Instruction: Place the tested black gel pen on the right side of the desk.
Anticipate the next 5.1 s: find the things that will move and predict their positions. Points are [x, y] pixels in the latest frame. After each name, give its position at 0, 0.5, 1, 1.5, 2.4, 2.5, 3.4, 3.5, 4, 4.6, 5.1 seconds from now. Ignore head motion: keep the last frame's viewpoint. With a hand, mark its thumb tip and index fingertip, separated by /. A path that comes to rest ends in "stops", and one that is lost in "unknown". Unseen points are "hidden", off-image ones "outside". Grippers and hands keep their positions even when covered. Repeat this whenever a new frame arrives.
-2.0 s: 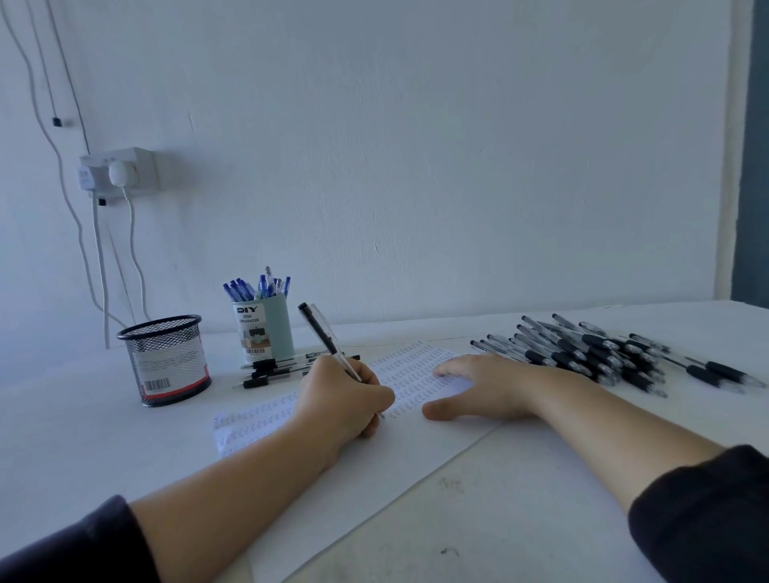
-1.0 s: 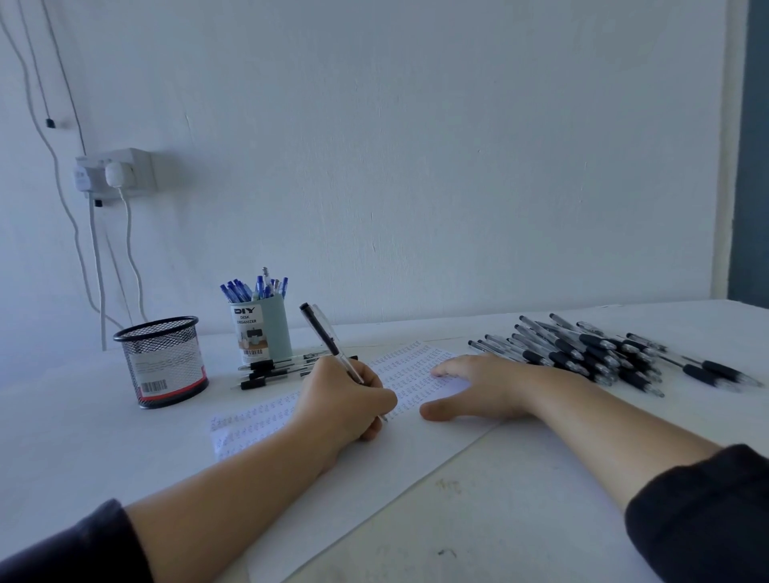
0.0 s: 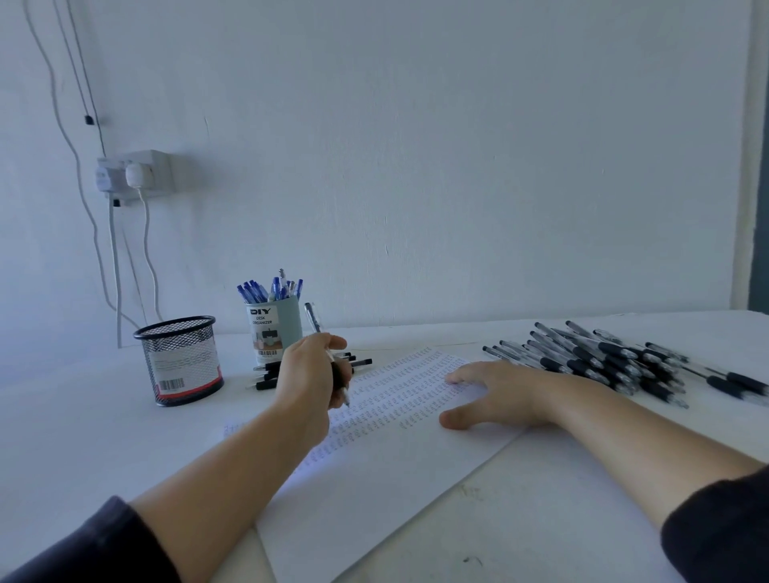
black gel pen: [327, 355] [337, 351] [363, 362] [401, 349] hidden hidden hidden hidden hidden hidden hidden
black gel pen: [272, 383] [272, 383] [272, 383] [272, 383] [272, 383] [272, 383] [272, 383] [311, 370] [300, 353] [295, 354] [309, 355]
left hand: [325, 350]/[344, 345] [332, 327]/[351, 364] [353, 347]/[345, 344] [377, 342]/[358, 334] [361, 353]/[359, 344] [342, 344]/[343, 337] [303, 369]/[312, 362] [298, 369]/[306, 364] [308, 355]/[311, 351] [365, 356]/[314, 375] [336, 357]/[327, 351]
right hand: [435, 418]/[437, 373] [434, 419]/[436, 374] [420, 389]/[426, 350] [435, 356]/[440, 366] [477, 350]/[485, 332] [435, 382]/[434, 346] [416, 425]/[418, 377] [416, 424]/[419, 378] [421, 422]/[421, 377] stops

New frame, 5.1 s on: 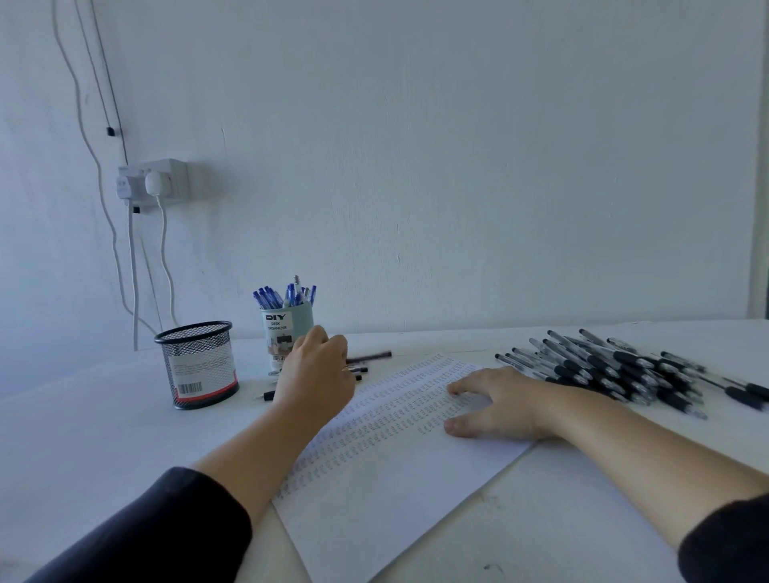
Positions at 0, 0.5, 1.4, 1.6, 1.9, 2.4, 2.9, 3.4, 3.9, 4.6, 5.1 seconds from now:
black gel pen: [336, 363] [342, 341] [391, 380] [394, 380] [399, 382] [401, 380] [401, 378] [405, 379] [410, 381] [393, 369] [357, 364]
left hand: [351, 363]/[342, 357] [342, 318]/[362, 358] [408, 409]/[407, 401] [408, 408]/[406, 402] [410, 409]/[410, 405] [410, 409]/[409, 405] [410, 410]/[410, 404] [411, 410]/[411, 405] [412, 411]/[416, 410] [398, 387]/[402, 390] [330, 333]/[341, 343]

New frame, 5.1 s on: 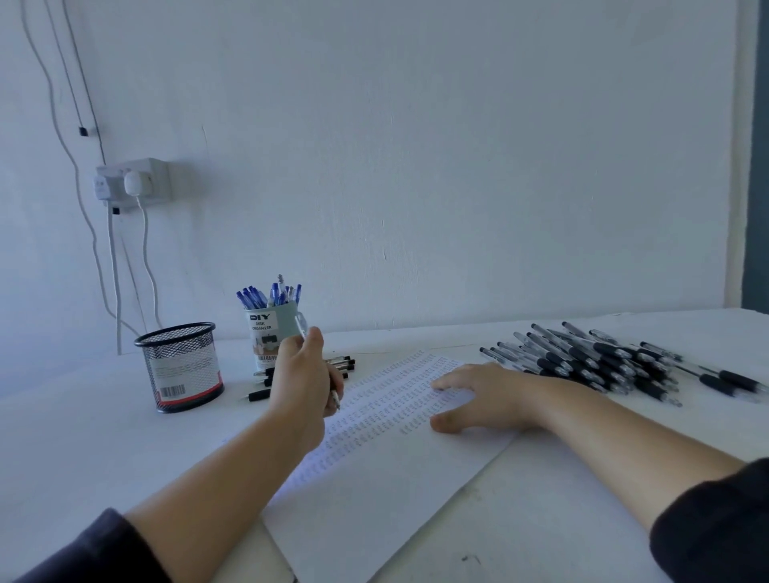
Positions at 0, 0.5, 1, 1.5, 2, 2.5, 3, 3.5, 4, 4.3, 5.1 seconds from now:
black gel pen: [317, 361] [324, 371] [365, 368] [419, 350] [551, 347] hidden hidden hidden hidden hidden hidden
black gel pen: [269, 393] [269, 393] [269, 393] [269, 393] [269, 393] [269, 393] [313, 381] [314, 351] [297, 360] [298, 357] [328, 345]
left hand: [313, 332]/[324, 341] [326, 356]/[335, 356] [358, 358]/[330, 340] [374, 350]/[351, 337] [368, 362]/[357, 351] [311, 334]/[322, 324] [293, 381]/[309, 378] [339, 351]/[324, 346] [366, 360]/[320, 366] [367, 356]/[322, 360] [368, 347]/[368, 358]
right hand: [425, 422]/[423, 379] [425, 433]/[415, 388] [410, 415]/[410, 372] [443, 348]/[445, 357] [558, 354]/[557, 355] [421, 395]/[423, 354] [424, 429]/[420, 382] [423, 423]/[421, 379] [422, 424]/[422, 380] [423, 427]/[422, 381] [424, 414]/[431, 373]

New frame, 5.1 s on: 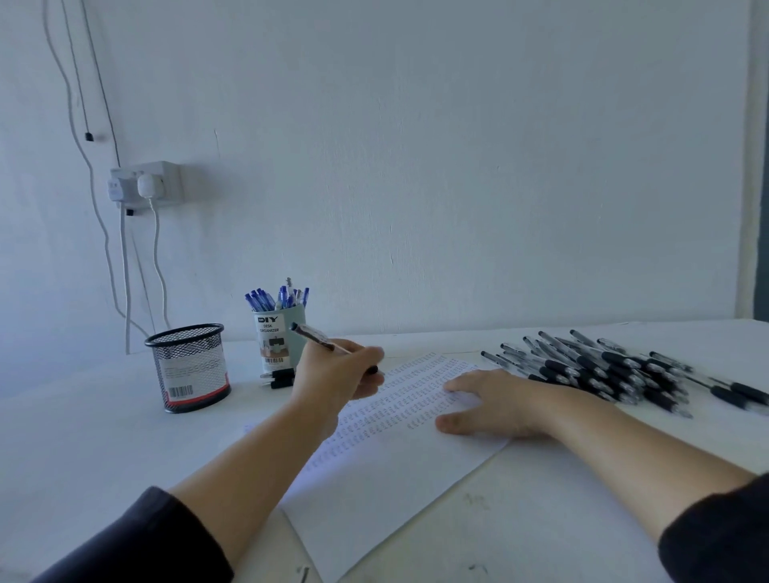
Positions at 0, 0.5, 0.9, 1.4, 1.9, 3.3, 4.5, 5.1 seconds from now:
black gel pen: [340, 350] [360, 372] [362, 372] [366, 371] [366, 373] [371, 373] [334, 360] [350, 379]
white sheet of paper with scribbles: [382, 456] [385, 449] [384, 449] [384, 449] [384, 449] [384, 449] [383, 457] [383, 472]
left hand: [375, 351]/[375, 363] [399, 402]/[395, 392] [395, 406]/[393, 400] [395, 407]/[395, 400] [395, 406]/[394, 401] [399, 409]/[402, 406] [343, 345]/[344, 351] [352, 349]/[367, 366]
right hand: [430, 420]/[437, 379] [430, 418]/[439, 378] [431, 419]/[439, 378] [430, 418]/[439, 378] [431, 419]/[439, 378] [430, 419]/[439, 379] [433, 422]/[437, 380] [435, 431]/[426, 396]

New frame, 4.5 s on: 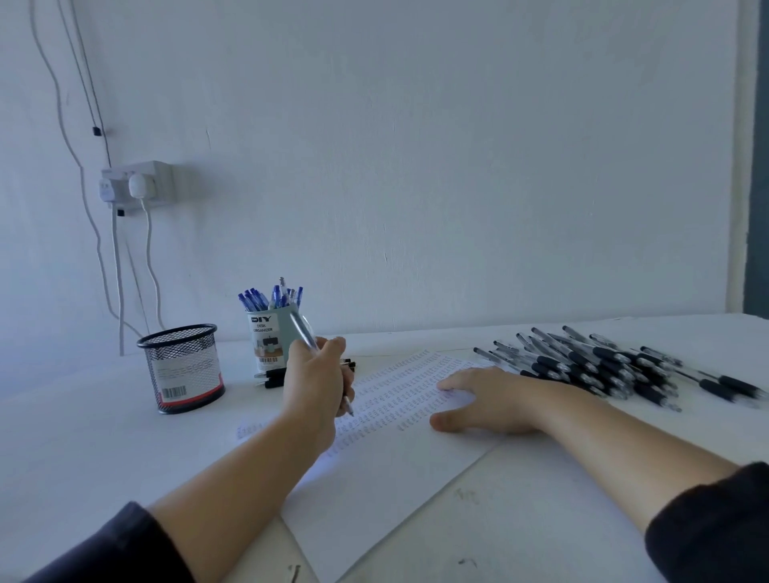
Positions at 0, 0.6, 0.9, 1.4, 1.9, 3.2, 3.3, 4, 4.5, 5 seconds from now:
black gel pen: [322, 358] [341, 377] [340, 370] [377, 366] [544, 339] hidden hidden hidden hidden hidden
black gel pen: hidden hidden hidden hidden hidden [315, 366] [310, 369] [331, 361] [329, 357] [344, 344]
left hand: [336, 344]/[336, 350] [345, 348]/[360, 364] [335, 341]/[353, 361] [369, 348]/[353, 342] [371, 360]/[363, 353] [295, 378]/[302, 368] [288, 378]/[295, 366] [388, 362]/[334, 381] [375, 355]/[333, 378] [363, 320]/[361, 337]
right hand: [426, 420]/[430, 378] [428, 428]/[419, 394] [422, 408]/[422, 391] [402, 384]/[405, 385] [562, 345]/[564, 345] [415, 418]/[421, 377] [416, 418]/[421, 377] [418, 420]/[424, 378] [415, 427]/[424, 380] [415, 419]/[428, 378]

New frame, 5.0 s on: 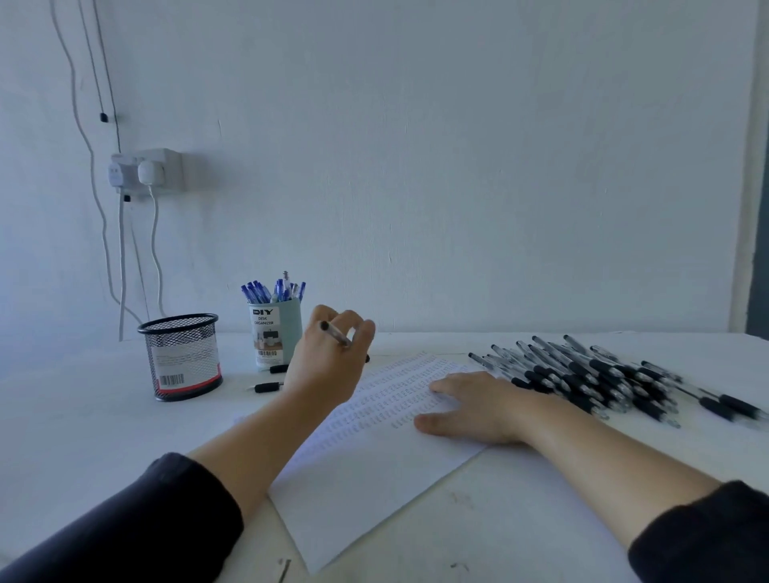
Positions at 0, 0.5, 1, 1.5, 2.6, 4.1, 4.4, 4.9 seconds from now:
black gel pen: [345, 341] [351, 364] [347, 364] [347, 367] [350, 367] [353, 366] [312, 356] [321, 357]
left hand: [366, 319]/[363, 335] [392, 391]/[383, 381] [385, 401]/[384, 390] [384, 405]/[381, 394] [384, 403]/[385, 398] [387, 405]/[389, 402] [359, 367]/[362, 372] [311, 333]/[329, 341]

